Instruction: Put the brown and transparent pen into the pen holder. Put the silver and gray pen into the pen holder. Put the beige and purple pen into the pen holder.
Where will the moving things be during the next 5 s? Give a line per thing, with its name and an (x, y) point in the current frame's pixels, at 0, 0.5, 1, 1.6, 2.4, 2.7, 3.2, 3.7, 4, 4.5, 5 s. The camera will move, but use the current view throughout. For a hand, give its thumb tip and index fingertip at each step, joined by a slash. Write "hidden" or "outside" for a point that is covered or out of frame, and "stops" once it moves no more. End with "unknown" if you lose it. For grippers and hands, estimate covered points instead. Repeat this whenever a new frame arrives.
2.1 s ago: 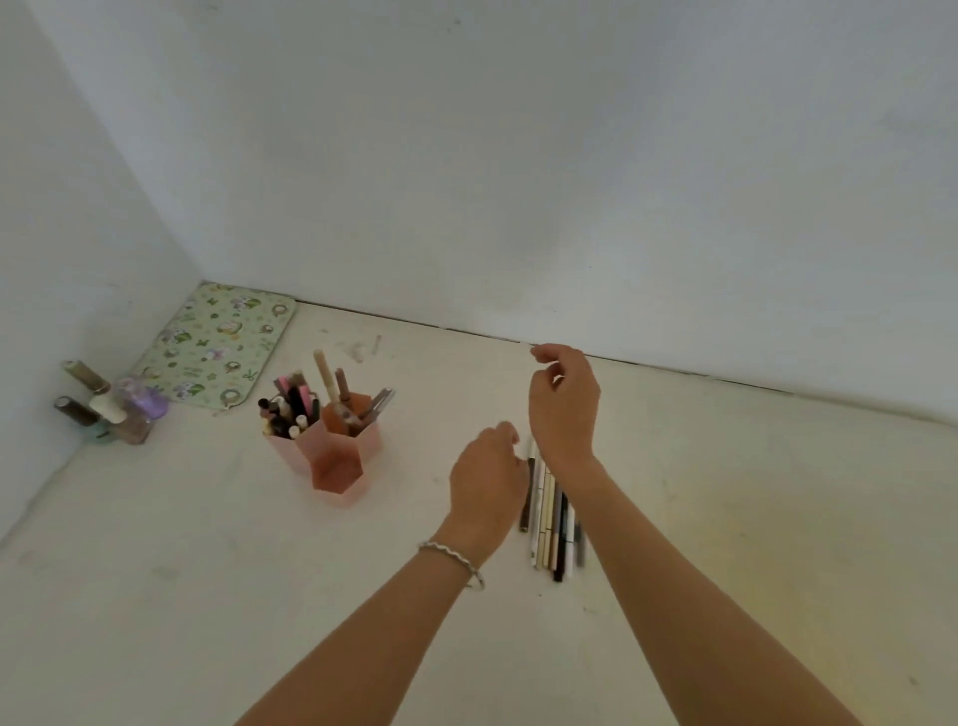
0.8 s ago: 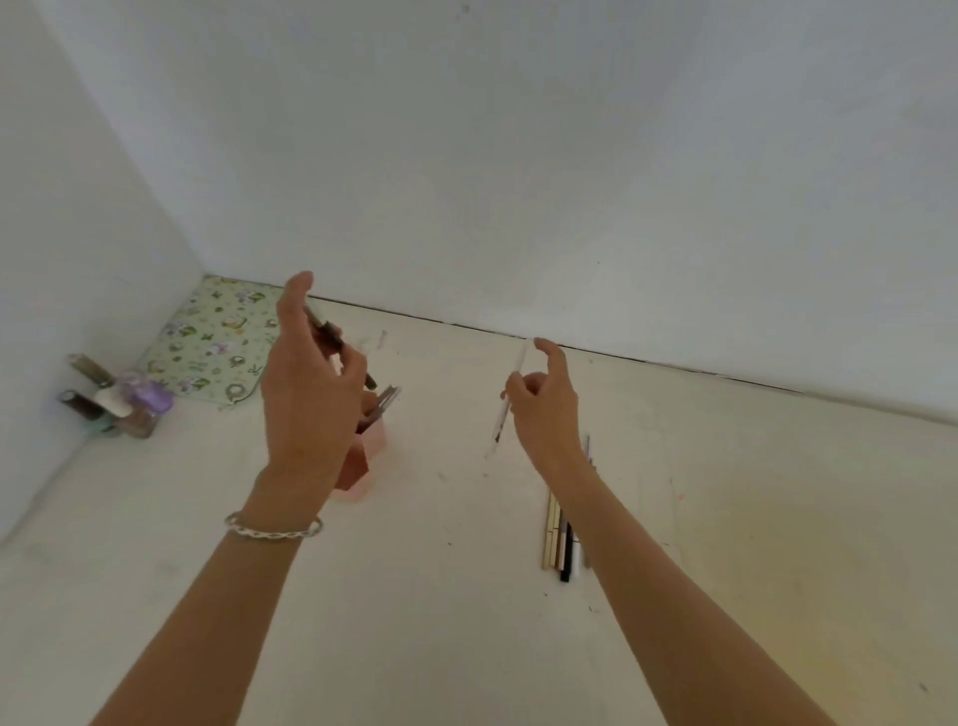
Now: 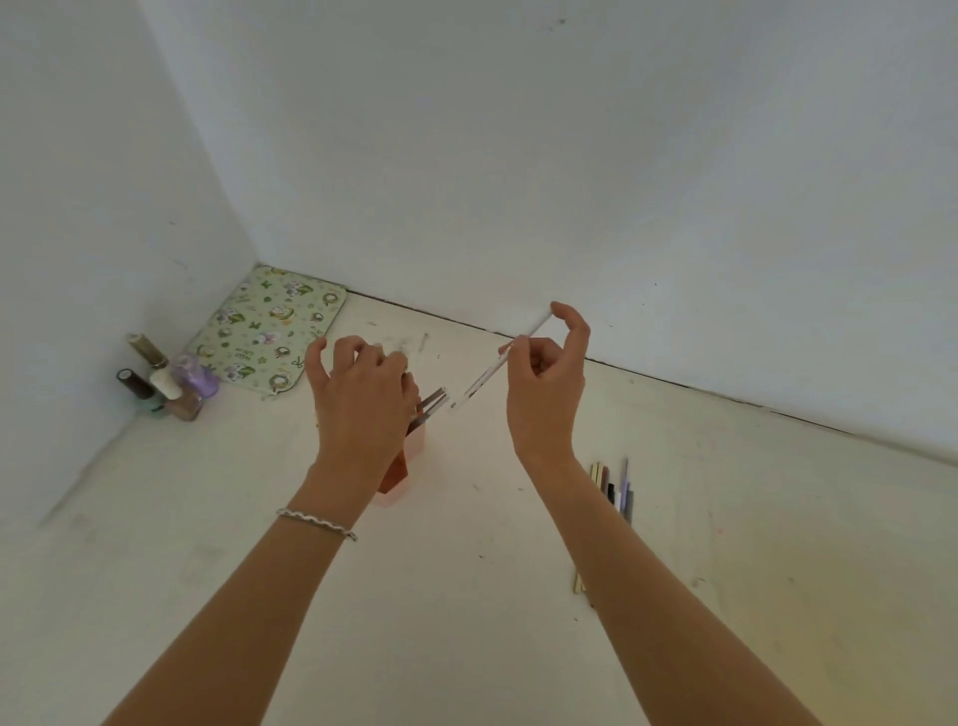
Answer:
transparent pen: (500, 361) (428, 366) (429, 389) hidden hidden hidden hidden hidden hidden hidden hidden
silver pen: hidden hidden hidden hidden (581, 442) (397, 312) hidden hidden hidden hidden hidden
gray pen: (629, 507) (629, 507) (629, 507) (629, 507) (681, 524) (651, 430) (482, 399) hidden hidden hidden hidden
beige pen: (594, 476) (594, 476) (594, 476) (594, 476) (594, 476) (594, 476) (594, 476) (594, 476) (594, 476) (593, 444) (420, 331)
purple pen: (624, 485) (624, 485) (624, 485) (624, 485) (624, 485) (624, 485) (624, 485) (624, 485) (624, 485) (624, 485) (590, 379)
left hand: (401, 376)/(396, 377) (345, 327)/(345, 285) (528, 427)/(532, 425) (601, 486)/(586, 489) (563, 403)/(563, 376) (383, 308)/(370, 248) (342, 336)/(335, 304) (433, 391)/(443, 366) (567, 493)/(567, 483) (560, 441)/(555, 412) (405, 346)/(382, 274)
right hand: (522, 343)/(548, 309) (437, 352)/(449, 319) (571, 397)/(566, 362) (668, 474)/(657, 450) (635, 483)/(639, 481) (613, 387)/(629, 365) (489, 358)/(511, 332) (493, 398)/(494, 366) (652, 433)/(642, 404) (632, 460)/(643, 450) (607, 337)/(604, 307)

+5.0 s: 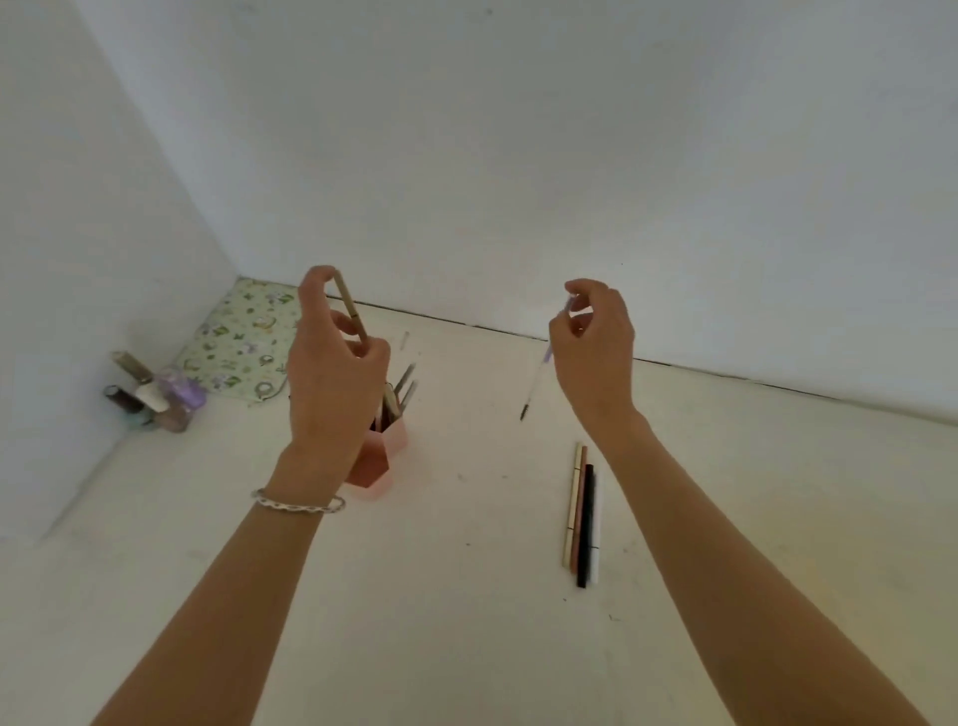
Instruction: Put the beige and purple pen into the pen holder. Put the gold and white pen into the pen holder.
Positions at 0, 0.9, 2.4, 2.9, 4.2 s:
purple pen: (546, 358) (394, 399) hidden hidden hidden
gold pen: (573, 506) (573, 506) (535, 413) (348, 325) hidden
white pen: (596, 527) (596, 527) (612, 523) (537, 386) hidden
left hand: (372, 341)/(340, 272) (343, 373)/(338, 314) (534, 411)/(508, 333) (360, 325)/(345, 294) (589, 473)/(577, 473)
right hand: (570, 319)/(565, 289) (406, 405)/(399, 380) (605, 488)/(613, 460) (548, 357)/(566, 333) (620, 420)/(609, 389)

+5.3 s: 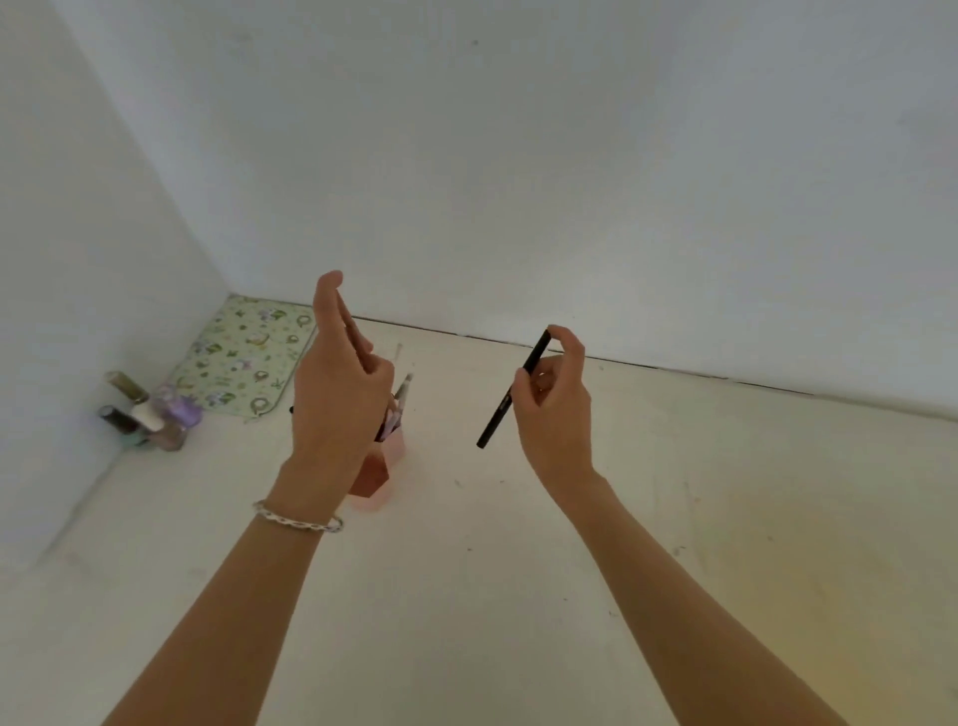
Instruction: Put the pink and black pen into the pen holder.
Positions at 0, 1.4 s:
pink hexagonal pen holder: (373, 463) (345, 450)
left hand: (372, 363)/(340, 276) (359, 428)/(300, 389)
right hand: (525, 373)/(546, 331) (335, 497)/(390, 394)

